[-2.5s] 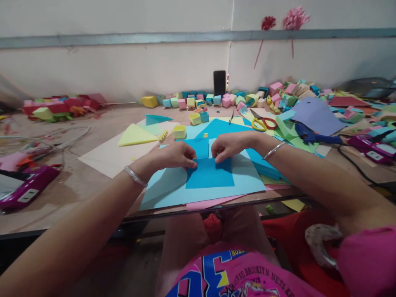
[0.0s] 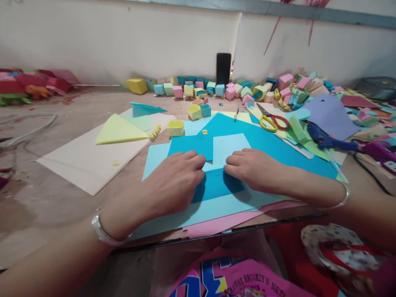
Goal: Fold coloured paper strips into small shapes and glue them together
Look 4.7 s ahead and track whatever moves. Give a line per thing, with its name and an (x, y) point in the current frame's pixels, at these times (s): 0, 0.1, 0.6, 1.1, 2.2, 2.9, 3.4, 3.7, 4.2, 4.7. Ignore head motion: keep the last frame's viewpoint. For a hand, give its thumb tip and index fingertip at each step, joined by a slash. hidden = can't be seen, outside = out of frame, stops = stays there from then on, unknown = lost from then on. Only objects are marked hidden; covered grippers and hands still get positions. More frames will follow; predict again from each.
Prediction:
small blue folding paper: (215, 184) (216, 185) (217, 183) (210, 182) (221, 201) (226, 207) (227, 209) (226, 205) (212, 143) (216, 185)
large light blue sheet: (201, 196) (201, 196) (201, 196) (201, 196) (201, 196) (201, 196) (201, 196) (201, 196) (198, 161) (198, 181)
left hand: (192, 181)/(194, 187) (202, 184)/(199, 184) (202, 187)/(194, 189) (185, 170)/(168, 180) (201, 193)/(201, 197) (214, 222)/(208, 216) (220, 233)/(218, 216) (212, 216)/(219, 201) (202, 150)/(209, 148) (200, 182)/(202, 189)
right hand: (233, 171)/(232, 175) (229, 173)/(224, 174) (237, 177)/(237, 180) (240, 176)/(240, 181) (240, 185)/(240, 189) (249, 205)/(246, 209) (248, 210)/(243, 209) (245, 203)/(243, 205) (235, 138)/(218, 144) (240, 167)/(232, 175)

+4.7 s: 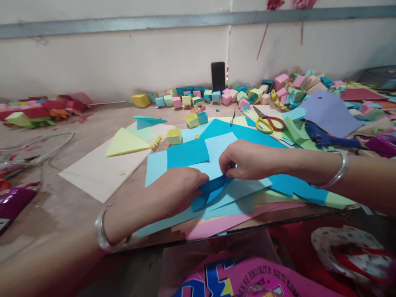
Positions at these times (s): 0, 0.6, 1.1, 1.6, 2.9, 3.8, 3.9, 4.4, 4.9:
small blue folding paper: (212, 190) (198, 149) (200, 142) (199, 137) (201, 137) (201, 137) (202, 138) (205, 148) (204, 149)
left hand: (196, 187)/(199, 194) (198, 146)/(195, 149) (197, 146)/(195, 140) (195, 140)/(193, 136) (193, 137)/(194, 139) (192, 138)/(194, 137) (192, 139)/(195, 138) (192, 149)/(199, 153) (191, 150)/(198, 150)
right hand: (233, 171)/(226, 179) (207, 138)/(201, 140) (209, 135)/(205, 139) (207, 134)/(208, 135) (210, 128)/(211, 133) (213, 128)/(213, 130) (214, 132)/(214, 134) (218, 142)/(217, 144) (219, 142)/(217, 144)

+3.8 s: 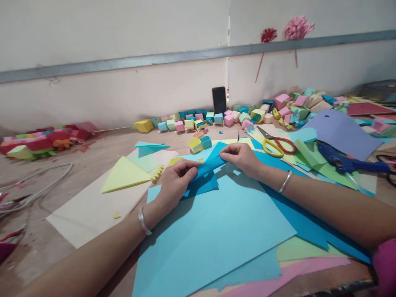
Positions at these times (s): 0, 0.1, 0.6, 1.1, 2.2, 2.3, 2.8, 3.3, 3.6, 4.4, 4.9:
small blue folding paper: (209, 167) (209, 167) (212, 177) (212, 177) (214, 178) (215, 177) (216, 176) (217, 176) (217, 176) (210, 178) (210, 178)
left hand: (198, 169)/(201, 166) (198, 170)/(201, 168) (199, 180)/(206, 183) (197, 180)/(205, 180) (216, 195)/(214, 177) (217, 196)/(214, 177) (221, 208)/(214, 180) (221, 207)/(214, 178) (222, 207)/(215, 179) (214, 209)/(208, 191) (215, 209)/(209, 190)
right hand: (220, 156)/(221, 157) (221, 159)/(221, 161) (226, 169)/(225, 171) (227, 169)/(226, 171) (225, 175)/(229, 181) (229, 179)/(232, 185) (232, 186)/(232, 188) (239, 189)/(240, 193) (238, 189)/(239, 195) (212, 194)/(212, 193) (207, 199)/(204, 197)

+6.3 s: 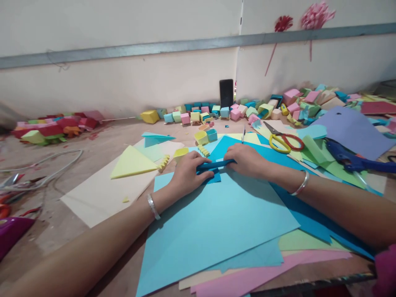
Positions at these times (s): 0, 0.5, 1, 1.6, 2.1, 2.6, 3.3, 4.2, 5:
small blue folding paper: (213, 165) (212, 154) (211, 153) (208, 149) (213, 154) (210, 155) (212, 160) (215, 160) (217, 158)
left hand: (213, 171)/(212, 164) (202, 154)/(199, 163) (202, 151)/(199, 159) (195, 147)/(193, 157) (203, 154)/(202, 150) (200, 161)/(198, 156) (201, 165)/(208, 167) (208, 165)/(206, 171) (205, 165)/(198, 171)
right hand: (229, 164)/(226, 164) (227, 154)/(233, 162) (226, 153)/(233, 160) (226, 154)/(231, 161) (226, 155)/(224, 157) (221, 158)/(217, 160) (220, 163)/(223, 164) (227, 158)/(232, 160) (230, 157)/(235, 160)

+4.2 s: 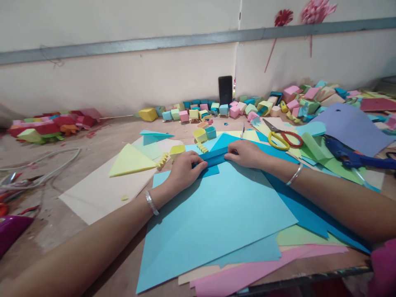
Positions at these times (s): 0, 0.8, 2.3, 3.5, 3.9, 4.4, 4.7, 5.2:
left hand: (206, 163)/(205, 169) (203, 163)/(197, 169) (219, 175)/(221, 164) (219, 175)/(221, 164) (219, 177)/(219, 165) (215, 179)/(208, 172) (213, 181)/(200, 182) (204, 164)/(198, 163)
right hand: (225, 155)/(231, 158) (229, 155)/(234, 157) (236, 154)/(235, 153) unknown

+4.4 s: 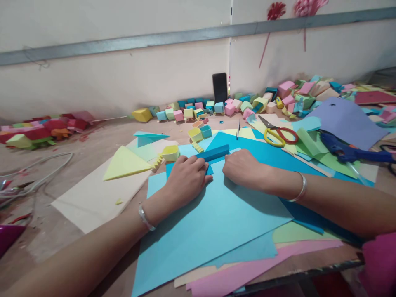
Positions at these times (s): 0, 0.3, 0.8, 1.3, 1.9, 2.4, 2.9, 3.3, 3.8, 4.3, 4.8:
small blue folding paper: (212, 155) (211, 155) (211, 155) (206, 160) (200, 155) (204, 159) (210, 168) (209, 167) (210, 167) (209, 168) (210, 170)
left hand: (211, 179)/(205, 172) (209, 180)/(196, 183) (200, 164)/(194, 163) (195, 163)/(199, 161) (200, 155)/(198, 165) (201, 159)/(202, 153) (204, 176)/(202, 180) (197, 171)/(194, 178) (200, 170)/(193, 178) (199, 171)/(194, 176) (199, 179)/(195, 184)
right hand: (233, 168)/(232, 173) (231, 167)/(233, 174) (233, 167)/(233, 172) (223, 153)/(219, 153) (207, 165)/(219, 173) (215, 157)/(215, 162) (217, 167)/(220, 169) (217, 164)/(222, 165) (218, 164)/(223, 163) (217, 164)/(220, 164) (220, 169)/(220, 172)

